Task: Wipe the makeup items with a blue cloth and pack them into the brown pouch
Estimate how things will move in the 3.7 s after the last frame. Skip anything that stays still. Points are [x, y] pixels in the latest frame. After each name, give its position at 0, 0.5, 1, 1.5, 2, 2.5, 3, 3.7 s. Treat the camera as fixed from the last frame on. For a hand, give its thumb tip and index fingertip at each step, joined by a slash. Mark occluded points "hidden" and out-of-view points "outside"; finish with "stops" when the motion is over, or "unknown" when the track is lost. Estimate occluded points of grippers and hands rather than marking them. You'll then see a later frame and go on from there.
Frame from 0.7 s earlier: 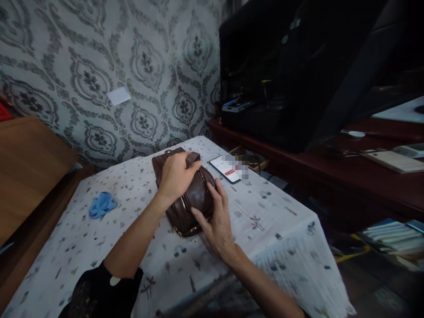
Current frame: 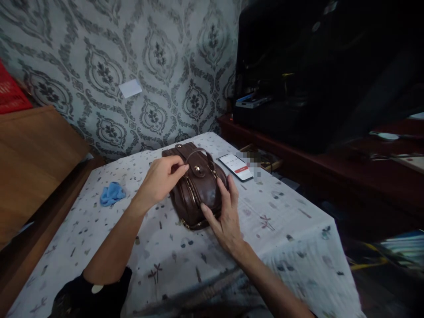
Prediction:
left hand: [187, 165]/[181, 176] [188, 171]/[184, 178] [194, 188]/[188, 198] [217, 166]/[214, 170] [223, 179]/[221, 188] [188, 189]/[191, 192] [188, 196]/[194, 203] [210, 210]/[214, 202]
right hand: [203, 203]/[218, 178] [205, 203]/[217, 178] [205, 203]/[218, 178] [215, 195]/[224, 177] [215, 194]/[224, 178] [204, 203]/[226, 177] [201, 202]/[224, 176] [207, 204]/[227, 177]

